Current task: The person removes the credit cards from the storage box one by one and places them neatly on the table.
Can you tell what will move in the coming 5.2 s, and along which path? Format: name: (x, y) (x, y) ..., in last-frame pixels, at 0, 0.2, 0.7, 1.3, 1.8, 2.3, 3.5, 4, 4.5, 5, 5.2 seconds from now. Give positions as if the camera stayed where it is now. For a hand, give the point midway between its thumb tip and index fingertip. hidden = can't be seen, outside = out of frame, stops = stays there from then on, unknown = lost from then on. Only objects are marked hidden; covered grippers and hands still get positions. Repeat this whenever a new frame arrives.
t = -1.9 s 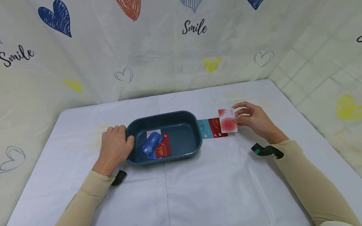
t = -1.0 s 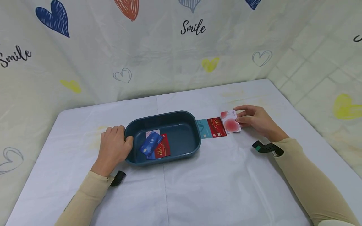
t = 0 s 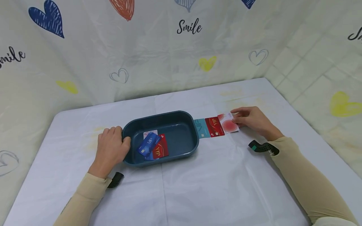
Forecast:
right hand: (237, 116) (238, 116) (238, 117) (238, 116) (237, 112) (234, 109) (182, 113) (167, 120) (156, 123) (147, 128) (146, 131)

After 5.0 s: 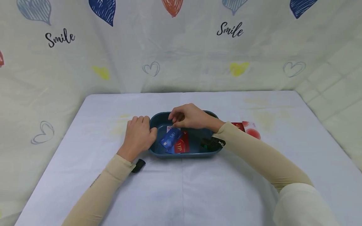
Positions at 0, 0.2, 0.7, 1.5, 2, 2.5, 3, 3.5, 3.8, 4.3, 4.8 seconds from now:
blue VIP card: (171, 138) (171, 138) (171, 139) (171, 138) (172, 138) (173, 140) (176, 140) (178, 141) stops
right hand: (177, 123) (175, 126) (174, 132) (174, 136) (174, 137) (174, 139) (175, 137) (177, 135) stops

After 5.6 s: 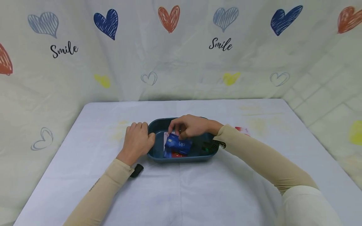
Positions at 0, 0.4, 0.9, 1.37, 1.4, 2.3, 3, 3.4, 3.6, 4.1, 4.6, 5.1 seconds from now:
blue VIP card: (179, 144) (179, 142) (182, 139) (190, 133) (191, 133) (212, 126) (225, 124) (229, 124) (231, 123) (239, 122) (245, 124) (251, 124)
right hand: (179, 136) (181, 133) (185, 129) (195, 122) (195, 122) (219, 116) (234, 114) (238, 114) (241, 114) (249, 114) (257, 116) (262, 115)

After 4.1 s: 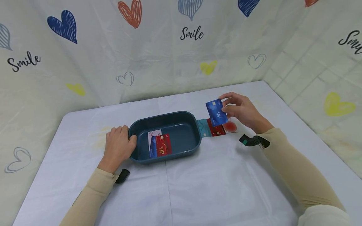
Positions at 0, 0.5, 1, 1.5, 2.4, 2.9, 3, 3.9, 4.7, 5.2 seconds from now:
blue VIP card: (217, 112) (224, 113) (230, 112) (234, 112) (242, 116) (242, 118) (242, 118) (242, 120) (241, 121) (237, 125)
right hand: (226, 103) (234, 104) (240, 102) (245, 104) (251, 109) (250, 111) stops

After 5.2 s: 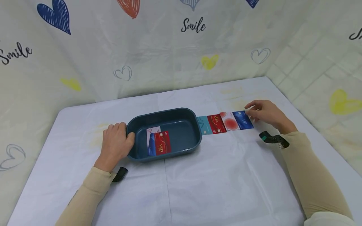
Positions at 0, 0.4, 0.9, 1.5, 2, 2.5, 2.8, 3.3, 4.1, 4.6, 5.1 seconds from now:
right hand: (251, 110) (249, 109) (243, 108) (230, 110) (217, 112) (203, 113) (193, 112) (177, 113) (157, 119) (155, 123) (157, 129)

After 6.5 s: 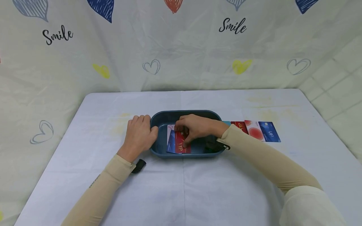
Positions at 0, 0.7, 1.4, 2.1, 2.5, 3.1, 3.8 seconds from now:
red VIP card: (183, 142) (183, 143) (181, 143) (179, 143) (177, 142) (178, 142) (176, 139)
right hand: (183, 139) (183, 139) (183, 139) (180, 137) (179, 137) (181, 135) (180, 131)

